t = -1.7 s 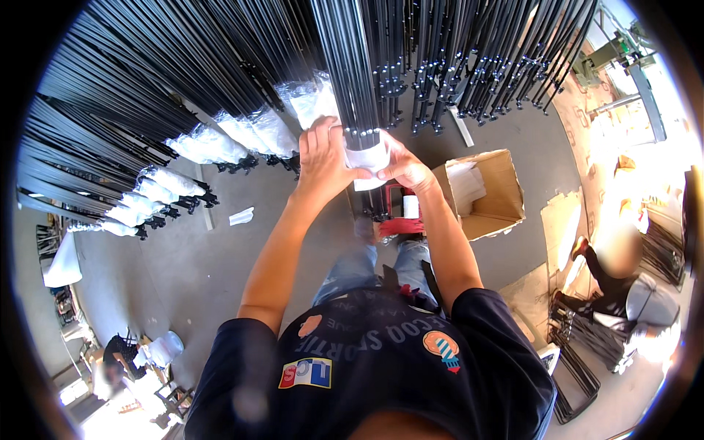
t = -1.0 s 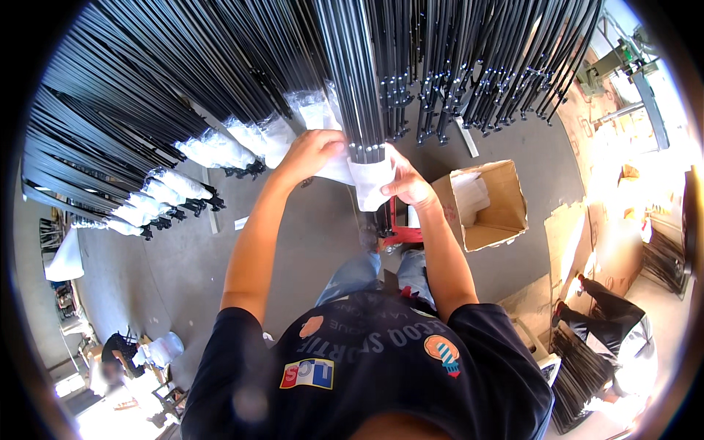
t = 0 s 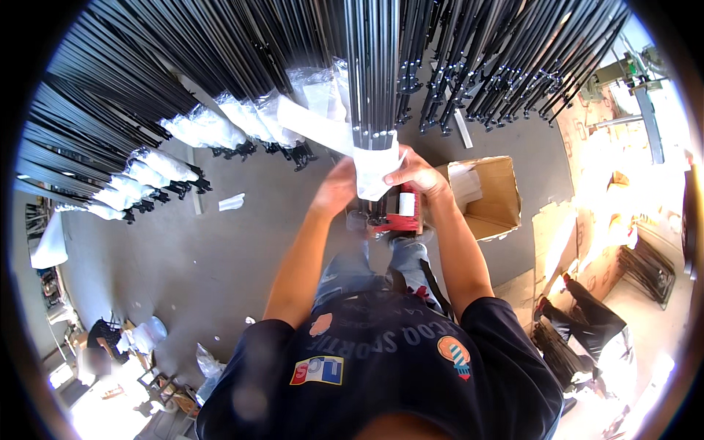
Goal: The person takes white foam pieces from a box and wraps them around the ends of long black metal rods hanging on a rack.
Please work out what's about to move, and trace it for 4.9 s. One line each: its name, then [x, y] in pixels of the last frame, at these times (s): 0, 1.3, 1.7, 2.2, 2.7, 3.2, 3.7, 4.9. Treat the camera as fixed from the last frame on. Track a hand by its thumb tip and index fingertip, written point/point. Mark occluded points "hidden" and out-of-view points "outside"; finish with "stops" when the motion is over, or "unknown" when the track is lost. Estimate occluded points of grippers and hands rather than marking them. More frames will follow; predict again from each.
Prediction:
bundle of black metal rods: [374, 71] [387, 84] [386, 84] [377, 83] [366, 79] [372, 69] [364, 61] [357, 50]
white foam sheet: [357, 152] [356, 182] [377, 200] [394, 174] [378, 181] [371, 165] [409, 159] [393, 150]
left hand: [355, 168]/[368, 150] [370, 156]/[399, 157] [364, 159]/[373, 143] [398, 157]/[354, 142] [368, 139]/[325, 103] [318, 142]/[312, 127] [400, 157]/[408, 144] [371, 141]/[374, 124]
right hand: [388, 184]/[369, 150] [421, 171]/[418, 152] [406, 166]/[412, 145] [413, 140]/[378, 139] [380, 168]/[364, 138] [378, 160]/[370, 137] [410, 147]/[393, 142] [417, 143]/[418, 146]

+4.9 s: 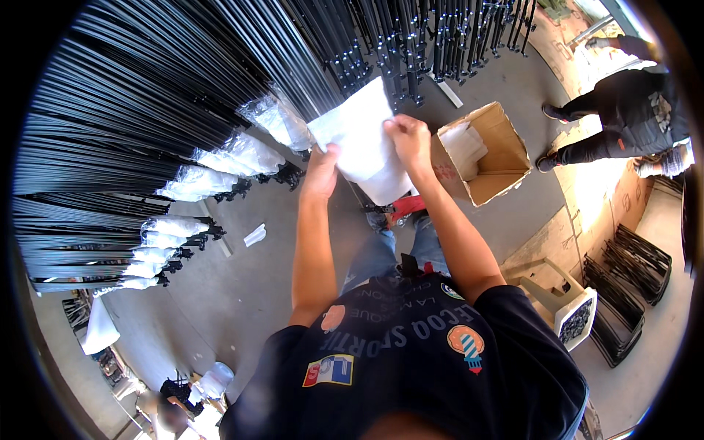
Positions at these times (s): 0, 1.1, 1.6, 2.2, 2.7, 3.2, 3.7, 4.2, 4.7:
bundle of black metal rods: [292, 64] [254, 57] [292, 67] [233, 76] [286, 37] [295, 15] [296, 9] [308, 27] [321, 37]
white foam sheet: [363, 141] [350, 146] [319, 158] [332, 138] [338, 134] [349, 147] [360, 146] [367, 140] [379, 146]
roll of stretch film: hidden [430, 171] [412, 182] [427, 178] [415, 123] [367, 92] [369, 89] [372, 86] [375, 83]
left hand: [334, 142]/[339, 123] [315, 132]/[301, 124] [308, 136]/[296, 120] [307, 136]/[300, 132] [322, 131]/[312, 130] [313, 127]/[318, 120] [315, 107]/[311, 107] [317, 112]/[324, 111] [324, 116]/[337, 117]
right hand: [385, 125]/[388, 128] [385, 176]/[384, 178] [405, 191]/[418, 183] [436, 176]/[423, 169] [440, 116]/[400, 107] [365, 87]/[353, 68] [342, 106]/[316, 83] [342, 114]/[330, 85] [369, 99]/[353, 81]

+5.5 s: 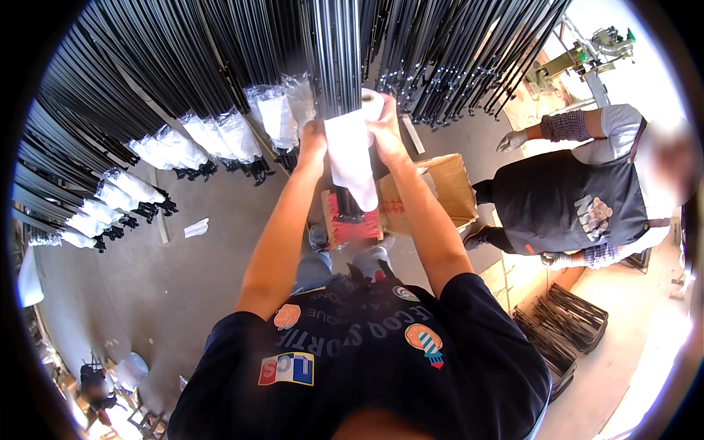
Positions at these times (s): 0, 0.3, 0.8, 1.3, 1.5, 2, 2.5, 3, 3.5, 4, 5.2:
bundle of black metal rods: [337, 57] [337, 59] [338, 55] [332, 51] [336, 49] [339, 48] [345, 44] [357, 41] [359, 42] [351, 41] [351, 50]
white foam sheet: [351, 156] [354, 159] [356, 157] [350, 157] [354, 155] [349, 154] [374, 195] [373, 109] [379, 163] [374, 173] [364, 159]
roll of stretch film: [372, 110] [372, 107] [377, 111] [397, 118] [399, 125] [387, 142] [367, 148] [345, 145] [341, 150] [343, 154] [327, 105]
left hand: [328, 121]/[334, 121] [339, 120]/[343, 118] [342, 121]/[348, 119] [320, 124]/[323, 123] [314, 123]/[316, 122] [315, 130]/[315, 130] [338, 135]/[340, 130] [348, 162]/[334, 127] [342, 168]/[330, 128] [350, 173]/[334, 129] [335, 104]/[332, 94]
right hand: [358, 120]/[375, 95] [353, 120]/[374, 96] [372, 118]/[375, 95] [413, 103]/[387, 100] [412, 110]/[397, 100] [399, 147]/[389, 111] [383, 151]/[374, 114] [350, 142]/[362, 114] [358, 116]/[378, 102] [354, 117]/[350, 116] [352, 120]/[346, 111]

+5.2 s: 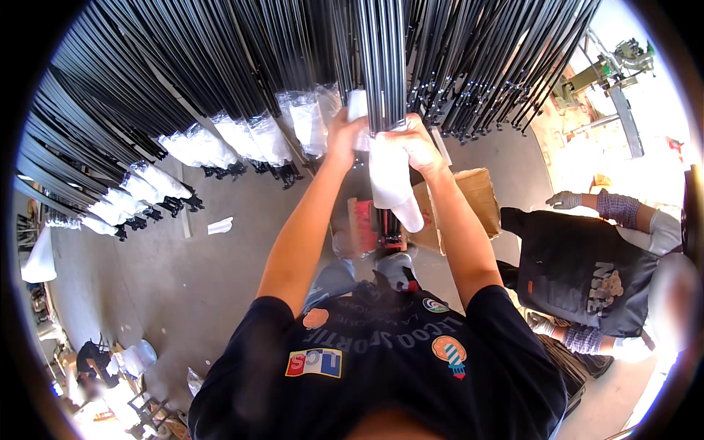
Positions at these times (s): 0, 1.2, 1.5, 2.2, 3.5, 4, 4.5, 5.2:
bundle of black metal rods: [384, 66] [383, 44] [373, 44] [379, 56] [378, 66] [376, 76] [366, 73] [365, 87]
white foam sheet: [392, 178] [400, 171] [406, 203] [405, 163] [383, 168] [383, 165] [376, 165] [368, 152]
roll of stretch film: [357, 119] [460, 137] [383, 149] [351, 128] [410, 131] [422, 144] [427, 158] [359, 207]
left hand: [366, 118]/[363, 107] [394, 126]/[394, 114] [369, 114]/[381, 120] [342, 152]/[343, 115] [383, 116]/[392, 123] [397, 187]/[377, 146] [390, 196]/[368, 162] [344, 182]/[358, 170]
right hand: [382, 138]/[377, 128] [456, 154]/[456, 105] [386, 186]/[385, 130] [342, 142]/[373, 111] [405, 138]/[421, 119] [406, 146]/[432, 135] [436, 166]/[433, 137] [368, 219]/[364, 175]

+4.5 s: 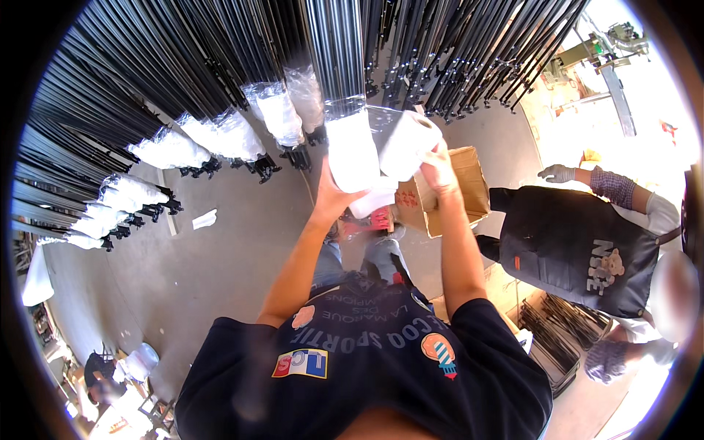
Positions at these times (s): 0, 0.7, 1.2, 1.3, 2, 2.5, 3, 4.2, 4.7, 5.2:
bundle of black metal rods: [338, 55] [337, 71] [352, 75] [359, 72] [354, 68] [355, 67] [335, 70] [325, 63] [316, 68] [329, 63]
white foam sheet: [354, 154] [345, 142] [353, 139] [361, 142] [359, 157] [367, 164] [351, 170] [346, 150] [338, 156] [348, 152]
roll of stretch film: [409, 145] [336, 205] [336, 195] [339, 195] [337, 161] [402, 162] [393, 166] [362, 218] [346, 241] [337, 222]
left hand: [371, 188]/[345, 151] [320, 177]/[334, 161] [334, 223]/[341, 174] [335, 220]/[344, 175] [337, 163]/[344, 149] [357, 169]/[358, 160] [370, 219]/[339, 174] [344, 214]/[339, 171] [335, 205]/[336, 192] [317, 230]/[337, 191]
right hand: [419, 154]/[415, 120] [346, 218]/[340, 169] [351, 196]/[366, 166] [373, 172]/[391, 151] [357, 168]/[357, 150] [385, 180]/[399, 147] [377, 183]/[399, 153] [370, 239]/[360, 188] [351, 270]/[351, 209] [343, 245]/[349, 191]

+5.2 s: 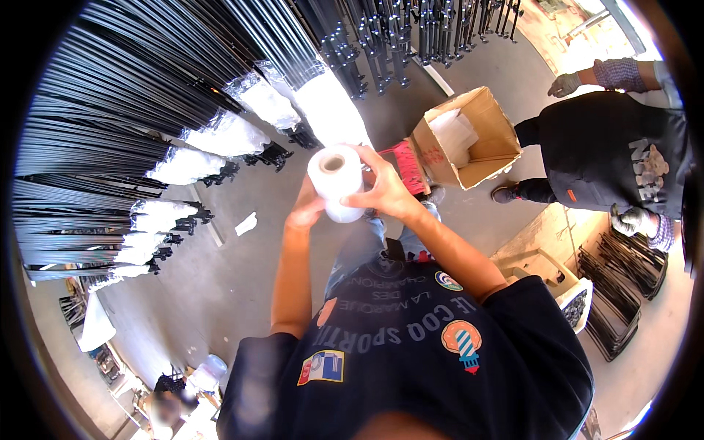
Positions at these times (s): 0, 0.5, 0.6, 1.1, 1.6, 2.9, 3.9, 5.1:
bundle of black metal rods: [280, 38] [277, 38] [265, 32] [255, 28] [263, 31] [275, 23] [306, 35] [301, 24]
white foam sheet: [330, 112] [337, 123] [332, 122] [322, 116] [326, 114] [328, 89] [339, 107] [349, 123]
roll of stretch film: [337, 183] [393, 121] [378, 128] [369, 127] [385, 125] [312, 149] [324, 158] [385, 117]
left hand: [315, 195]/[334, 154] [353, 175]/[337, 146] [350, 168]/[337, 142] [344, 155]/[338, 150] [346, 125]/[295, 106] [281, 147]/[304, 114] [316, 159]/[315, 139] [358, 130]/[370, 126]
right hand: [345, 204]/[343, 149] [412, 109]/[381, 104] [402, 112]/[371, 105] [390, 113]/[357, 109] [404, 110]/[375, 107] [313, 157]/[319, 116] [346, 136]/[346, 124] [379, 139]/[388, 110]

